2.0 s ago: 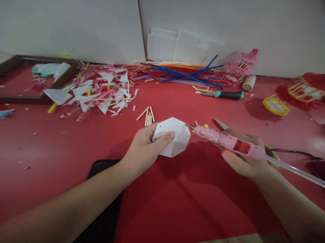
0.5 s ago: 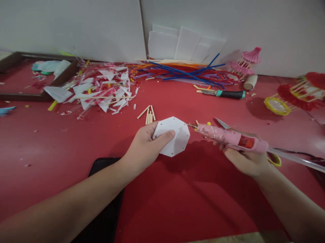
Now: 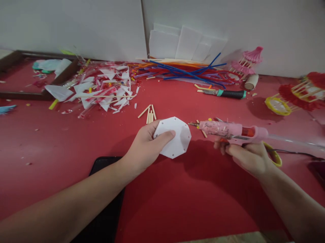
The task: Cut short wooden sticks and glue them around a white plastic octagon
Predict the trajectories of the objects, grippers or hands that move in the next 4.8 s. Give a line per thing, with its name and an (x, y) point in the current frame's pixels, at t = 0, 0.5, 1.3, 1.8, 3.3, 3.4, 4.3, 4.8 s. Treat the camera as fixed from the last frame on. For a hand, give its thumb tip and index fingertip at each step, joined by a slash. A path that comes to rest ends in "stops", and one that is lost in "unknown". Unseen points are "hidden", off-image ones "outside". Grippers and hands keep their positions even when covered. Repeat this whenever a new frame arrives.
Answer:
pink hot glue gun: (234, 132) (230, 129) (229, 129) (229, 130) (227, 111) (227, 111) (224, 114) (224, 114)
short wooden stick: (202, 130) (202, 130) (202, 130) (202, 130) (202, 130) (202, 130) (206, 122) (202, 131)
left hand: (178, 131)/(177, 129) (178, 131)/(177, 129) (178, 131)/(177, 129) (177, 131)/(177, 129) (180, 132)/(179, 129) (180, 132)/(179, 128) (182, 133)/(181, 127) (184, 134)/(182, 130)
right hand: (225, 148)/(220, 147) (226, 149)/(224, 149) (225, 148)/(224, 150) (224, 148)/(221, 147) (229, 120)/(235, 119) unknown

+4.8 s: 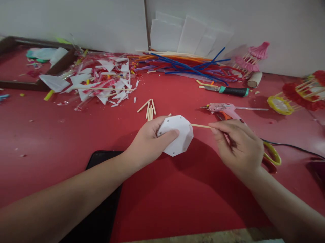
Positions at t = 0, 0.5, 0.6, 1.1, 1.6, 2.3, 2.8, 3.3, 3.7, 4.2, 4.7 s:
white plastic octagon: (175, 135) (176, 136) (176, 136) (177, 137) (177, 138) (178, 139) stops
short wooden stick: (203, 126) (203, 130) (203, 130) (205, 132) (206, 134) (210, 136) (217, 133) (212, 138) (211, 138) (210, 139) (210, 143)
left hand: (183, 130)/(181, 126) (182, 132)/(182, 127) (182, 132)/(182, 127) (183, 134)/(184, 129) (183, 134)/(185, 129) (185, 135)/(187, 127) (187, 138)/(188, 132) (186, 137)/(187, 132) (186, 137)/(188, 129) stops
right hand: (216, 130)/(207, 127) (214, 136)/(205, 133) (214, 137)/(205, 134) (220, 136)/(213, 137) (216, 137)/(210, 137) (212, 138)/(208, 136) (218, 136)/(214, 135) (214, 139)/(210, 139) (211, 141)/(207, 140) (211, 142)/(205, 140) (209, 144)/(205, 142)

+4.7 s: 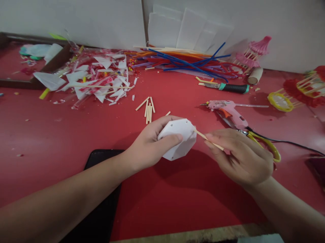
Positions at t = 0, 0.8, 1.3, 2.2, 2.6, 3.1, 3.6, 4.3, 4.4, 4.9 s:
white plastic octagon: (178, 139) (196, 152) (194, 149) (193, 150) (192, 150) (182, 146) stops
pink hot glue gun: (225, 108) (225, 108) (225, 108) (225, 108) (226, 109) (239, 97) (244, 129) (232, 135) stops
short wooden stick: (209, 140) (200, 133) (198, 132) (198, 130) (197, 130) (197, 130) (187, 127) (191, 127) (192, 127) (194, 127)
left hand: (185, 136)/(188, 127) (195, 163)/(197, 156) (195, 169)/(194, 166) (195, 173)/(195, 163) (193, 169)/(202, 157) (180, 164)/(190, 153) (190, 177)/(180, 141) (184, 164)/(180, 142) stops
right hand: (209, 142)/(205, 140) (199, 134)/(196, 132) (200, 132)/(195, 131) (197, 132)/(194, 132) (233, 110)/(234, 110) (234, 115)/(239, 107) (239, 136)/(239, 135) (232, 142)/(228, 141) stops

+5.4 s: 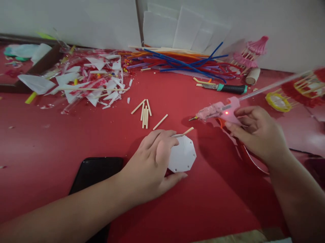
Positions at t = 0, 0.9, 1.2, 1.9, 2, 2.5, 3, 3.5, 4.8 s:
short wooden stick: (160, 122) (167, 113) (208, 154) (200, 154) (201, 155) (211, 133) (199, 136) (199, 138) (198, 140)
left hand: (186, 172)/(181, 147) (157, 117)/(156, 121) (188, 152)/(188, 161) (196, 168)/(188, 156) (197, 168)/(189, 159) (194, 166)/(192, 159) (189, 168)/(193, 165) (188, 165)/(191, 167) (186, 165)/(188, 167)
right hand: (227, 124)/(233, 117) (236, 118)/(234, 112) (203, 160)/(203, 152) (204, 153)/(205, 150) (203, 155)/(204, 150) (212, 132)/(211, 128) (201, 136)/(199, 134) (200, 137)/(198, 136) (199, 142)/(196, 137)

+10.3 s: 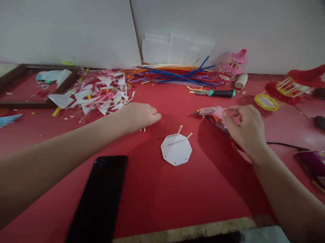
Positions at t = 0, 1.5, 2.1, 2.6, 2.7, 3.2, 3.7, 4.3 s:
white plastic octagon: (176, 149) (178, 150) (178, 154) stops
short wooden stick: (180, 130) (180, 129) (168, 139) stops
short wooden stick: (189, 136) (190, 136) (179, 135) stops
short wooden stick: hidden (209, 130) (194, 138) stops
left hand: (146, 118)/(154, 123) (187, 167)/(177, 128) (181, 175)/(165, 131) (178, 174)/(168, 137) (178, 172)/(169, 138) stops
right hand: (225, 114)/(226, 112) (212, 130)/(209, 126) (194, 140)/(195, 135) (193, 138)/(193, 133) (192, 138)/(192, 133) (193, 138)/(192, 136) (193, 139)/(192, 137) (191, 139)/(191, 141)

